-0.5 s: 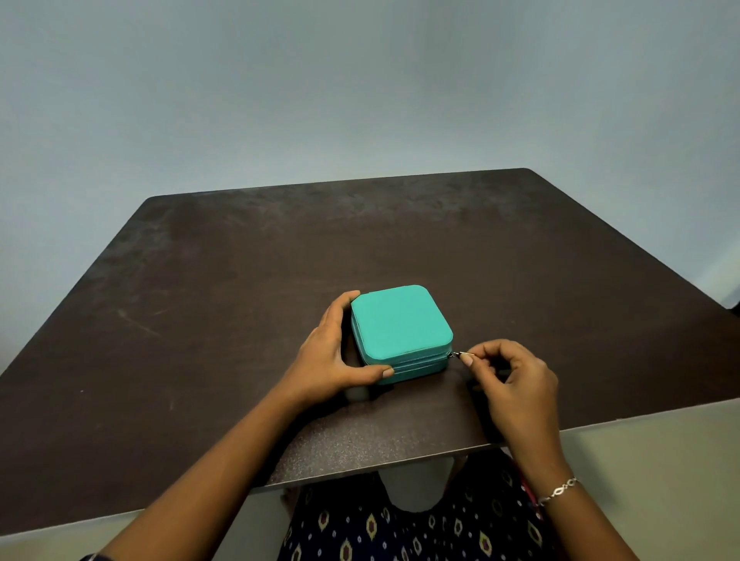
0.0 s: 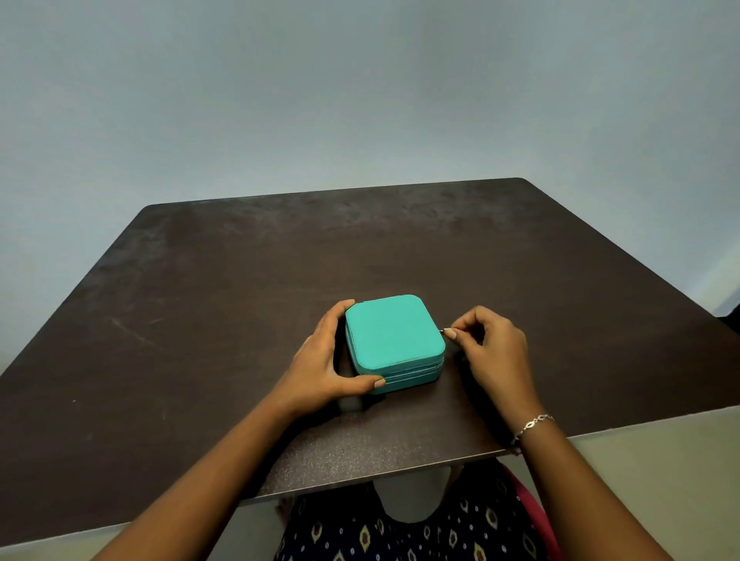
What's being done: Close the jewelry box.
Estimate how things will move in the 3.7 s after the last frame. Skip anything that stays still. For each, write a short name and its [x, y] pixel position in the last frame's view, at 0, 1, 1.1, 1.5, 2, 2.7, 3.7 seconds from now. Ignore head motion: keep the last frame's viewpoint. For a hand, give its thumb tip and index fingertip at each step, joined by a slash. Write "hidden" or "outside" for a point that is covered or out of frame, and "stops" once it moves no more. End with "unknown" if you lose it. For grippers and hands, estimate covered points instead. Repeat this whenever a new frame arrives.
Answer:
turquoise jewelry box: [394, 341] [398, 342] [399, 343] [399, 343] [397, 270] [369, 237] [369, 227]
left hand: [384, 381]/[360, 299] [389, 379]/[365, 293] [389, 380]/[361, 292] [380, 348]/[355, 317] [401, 254]/[387, 251] [365, 237]/[342, 221] [377, 235]/[335, 230]
right hand: [450, 327]/[453, 332] [411, 299]/[411, 300] [416, 298]/[409, 298] [460, 315]/[423, 321] [447, 238]/[405, 251] [400, 216]/[381, 223] [377, 225]/[397, 225]

